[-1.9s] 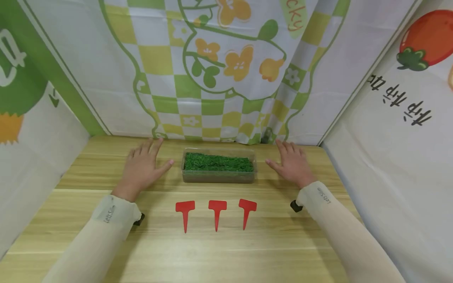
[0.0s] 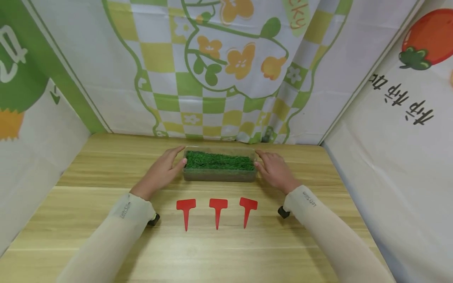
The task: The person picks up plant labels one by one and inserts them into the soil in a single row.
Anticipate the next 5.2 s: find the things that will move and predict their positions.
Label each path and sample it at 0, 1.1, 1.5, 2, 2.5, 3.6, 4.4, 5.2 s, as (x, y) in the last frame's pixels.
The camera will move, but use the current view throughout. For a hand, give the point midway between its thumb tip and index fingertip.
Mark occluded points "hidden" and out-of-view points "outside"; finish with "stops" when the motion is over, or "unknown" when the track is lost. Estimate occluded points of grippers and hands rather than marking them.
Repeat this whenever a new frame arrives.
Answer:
left hand: (181, 153) (182, 155) (183, 157) (182, 158) (182, 161) (181, 163) (178, 163) (175, 183)

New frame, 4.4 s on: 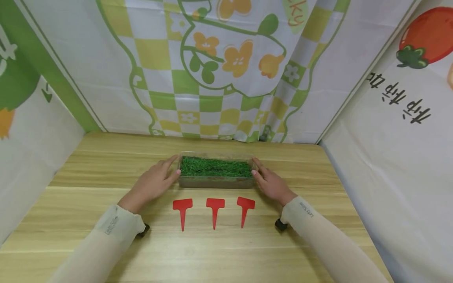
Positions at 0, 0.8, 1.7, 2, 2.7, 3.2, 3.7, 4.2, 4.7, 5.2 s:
left hand: (175, 162) (172, 183) (183, 206) (183, 207) (184, 206) (183, 207) (184, 209) (185, 208) (184, 202) (182, 196)

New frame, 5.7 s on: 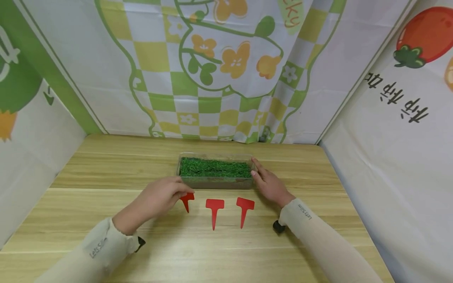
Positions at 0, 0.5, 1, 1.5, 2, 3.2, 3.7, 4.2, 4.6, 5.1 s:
red T-shaped plant label: (186, 199) (190, 178) (193, 164) (196, 162) stops
left hand: (184, 194) (186, 175) (189, 159) (194, 158) (195, 159) (196, 161) (196, 159) (190, 159) (199, 169) (212, 195)

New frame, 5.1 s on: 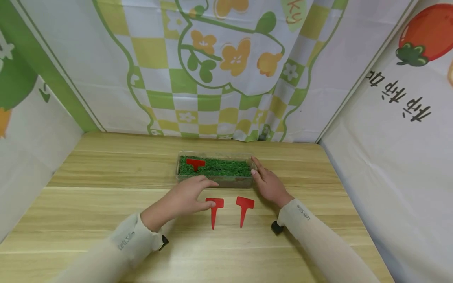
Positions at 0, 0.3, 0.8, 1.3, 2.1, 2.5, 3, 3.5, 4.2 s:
left hand: (211, 194) (213, 205) (216, 211) (216, 213) (216, 214) (215, 213) (216, 212) (217, 211) (215, 208)

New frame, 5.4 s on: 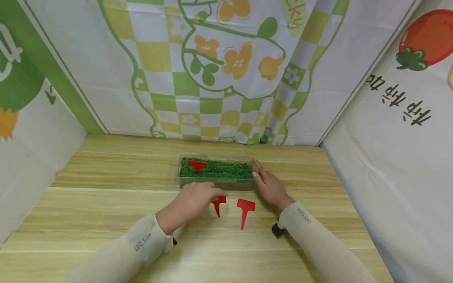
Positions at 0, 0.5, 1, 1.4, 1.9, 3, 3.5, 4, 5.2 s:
red T-shaped plant label: (217, 203) (219, 189) (221, 176) (221, 168) stops
left hand: (215, 197) (216, 184) (217, 170) (218, 163) (214, 158) (215, 162) stops

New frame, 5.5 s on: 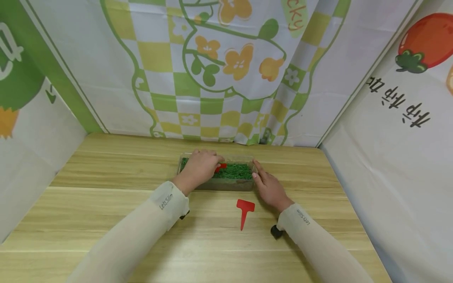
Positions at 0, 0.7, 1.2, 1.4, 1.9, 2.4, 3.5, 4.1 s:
left hand: (215, 163) (232, 174) (243, 209) (245, 217) (245, 219) (245, 216) stops

